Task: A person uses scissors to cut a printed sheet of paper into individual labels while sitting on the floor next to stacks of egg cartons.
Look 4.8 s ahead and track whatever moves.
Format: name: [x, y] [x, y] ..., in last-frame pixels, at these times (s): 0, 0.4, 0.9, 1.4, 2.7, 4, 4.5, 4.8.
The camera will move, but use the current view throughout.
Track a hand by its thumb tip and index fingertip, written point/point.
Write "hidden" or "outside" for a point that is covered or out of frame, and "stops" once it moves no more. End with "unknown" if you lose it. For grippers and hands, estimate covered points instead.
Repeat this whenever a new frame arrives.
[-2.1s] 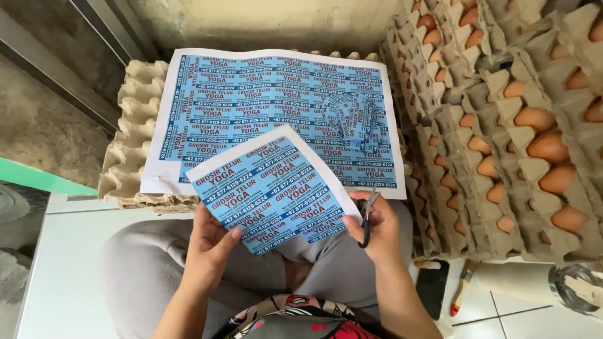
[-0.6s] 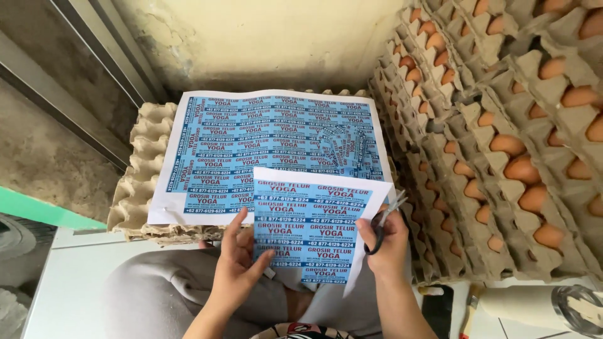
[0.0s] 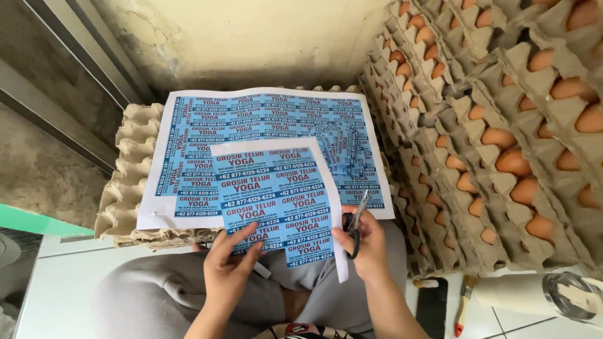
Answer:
small partly cut sheet of blue labels: [277, 200] [281, 208] [281, 207] [263, 196] [275, 212] stops
black-handled scissors: [356, 221] [360, 225] [360, 226] [350, 250] [304, 277] stops
left hand: [262, 248]/[255, 226] [266, 252]/[259, 224] [263, 249]/[253, 217] [253, 240]/[237, 208] [266, 246]/[247, 216] [269, 248]/[249, 218] stops
right hand: [333, 231]/[342, 211] [338, 231]/[344, 213] [342, 231]/[346, 214] [333, 264]/[347, 238] [292, 291]/[302, 276] [290, 294]/[306, 279] [291, 291]/[305, 279] [291, 293]/[303, 272]

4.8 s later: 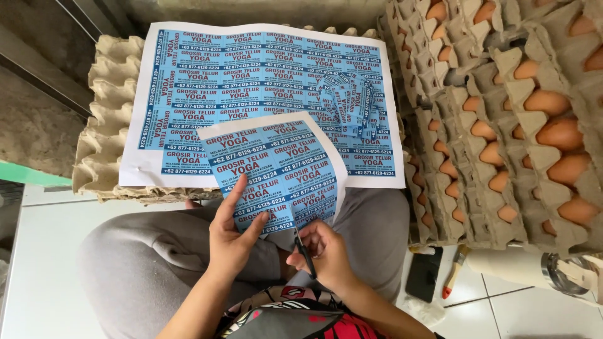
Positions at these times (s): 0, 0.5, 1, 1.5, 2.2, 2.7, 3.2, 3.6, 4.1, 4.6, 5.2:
small partly cut sheet of blue labels: [274, 175] [275, 175] [280, 176] [279, 176] [282, 178] [280, 177] [286, 178] [285, 180] [285, 180] [282, 175] [242, 182]
black-handled scissors: [301, 246] [301, 245] [302, 246] [303, 246] [304, 246] [303, 246] [306, 248] [305, 247] [304, 245] [302, 250] [319, 225]
left hand: [266, 216]/[244, 180] [267, 218]/[246, 182] [267, 219]/[247, 182] [269, 222]/[249, 184] [271, 223]/[251, 186] [271, 224]/[251, 187] [273, 225]/[255, 188] [274, 226]/[254, 188] [273, 225]/[254, 188] [271, 226]/[247, 189] [275, 240]/[215, 197]
right hand: [286, 261]/[300, 239] [287, 261]/[301, 240] [288, 262]/[299, 238] [289, 261]/[302, 240] [289, 258]/[301, 237] [289, 258]/[302, 239] [290, 256]/[303, 237] [290, 256]/[303, 238] [289, 257]/[302, 237] [286, 263]/[292, 225] [301, 239]/[306, 211]

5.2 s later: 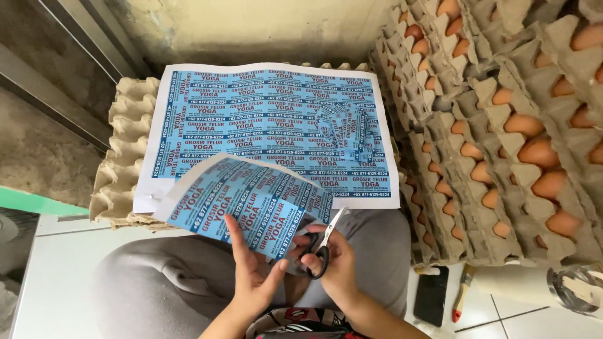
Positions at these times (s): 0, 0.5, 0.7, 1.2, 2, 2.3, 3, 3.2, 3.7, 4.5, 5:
small partly cut sheet of blue labels: [250, 205] [277, 207] [269, 232] [265, 191] [254, 189] [266, 185] [265, 184] [262, 183] [262, 186] [222, 169] [233, 173]
black-handled scissors: [322, 245] [338, 224] [339, 239] [319, 196] [336, 205] [347, 200] [340, 207] [340, 207] [341, 210] [311, 222] [308, 232]
left hand: [282, 259]/[226, 219] [276, 282]/[283, 265] [187, 274]/[236, 239] [250, 237]/[184, 205] [253, 230]/[240, 204] [249, 228]/[223, 195] [259, 228]/[238, 198] [258, 229]/[236, 197] [255, 228]/[234, 195] [228, 217]/[192, 186] [235, 224]/[206, 192]
right hand: [306, 258]/[310, 231] [311, 229]/[320, 213] [315, 249]/[317, 202] [309, 206]/[325, 178] [318, 209]/[333, 187] [325, 204]/[341, 187] [319, 208]/[335, 189] [320, 208]/[336, 190] [322, 209]/[339, 192] [329, 209]/[310, 219] [298, 251]/[309, 228]

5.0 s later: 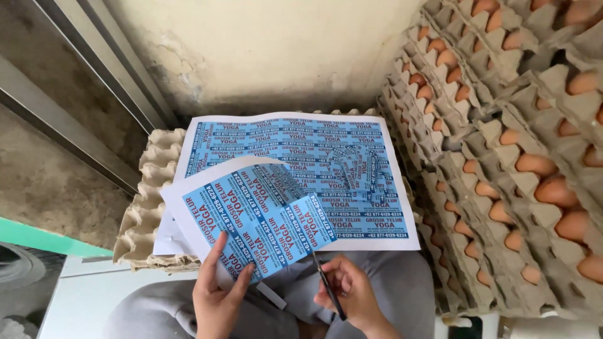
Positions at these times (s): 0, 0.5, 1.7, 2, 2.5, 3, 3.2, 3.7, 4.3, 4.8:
small partly cut sheet of blue labels: [249, 218] [251, 222] [251, 220] [251, 219] [251, 219] [255, 222] [255, 222] [261, 221] [269, 233] [263, 229]
left hand: [250, 270]/[223, 237] [251, 272]/[223, 241] [253, 273]/[224, 241] [253, 273]/[224, 242] [251, 274]/[226, 242] [255, 276]/[230, 244] [256, 276]/[231, 243] [255, 274]/[225, 235] [257, 267]/[241, 234] [257, 273]/[241, 240]

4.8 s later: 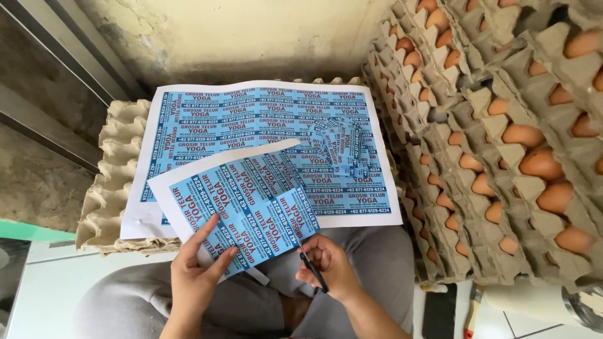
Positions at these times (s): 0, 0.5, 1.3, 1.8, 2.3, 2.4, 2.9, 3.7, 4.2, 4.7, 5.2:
right hand: [296, 276]/[305, 255] [296, 276]/[304, 256] [299, 274]/[306, 255] [297, 275]/[305, 256] [298, 274]/[306, 254] [298, 274]/[306, 254] [296, 276]/[301, 251] [322, 258]/[296, 254] [326, 255]/[305, 268] [305, 265]/[297, 247] [324, 251]/[299, 260]

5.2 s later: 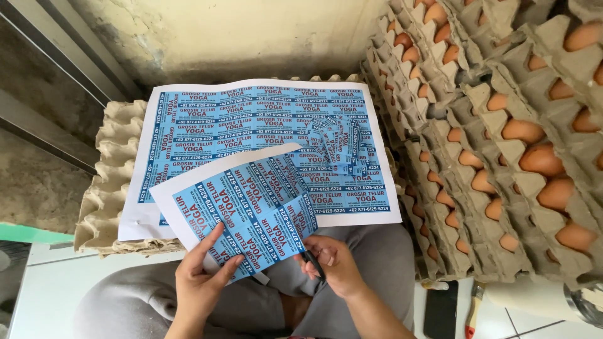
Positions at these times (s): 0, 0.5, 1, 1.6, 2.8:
right hand: [321, 250]/[297, 259] [317, 252]/[295, 245] [318, 249]/[296, 255] [304, 266]/[296, 253] [309, 270]/[300, 255]

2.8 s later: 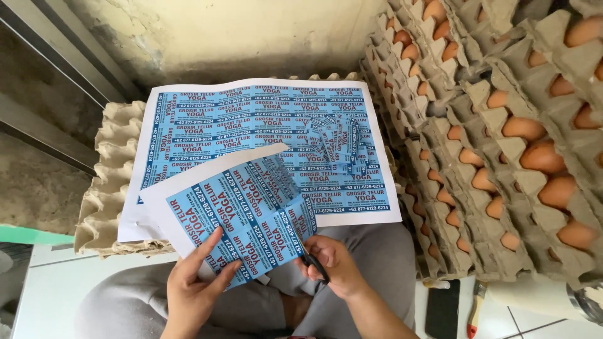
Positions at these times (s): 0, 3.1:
small partly cut sheet of blue labels: [234, 215] [264, 224]
left hand: [236, 269]/[218, 232] [278, 228]/[300, 215]
right hand: [308, 270]/[299, 254] [303, 254]/[298, 240]

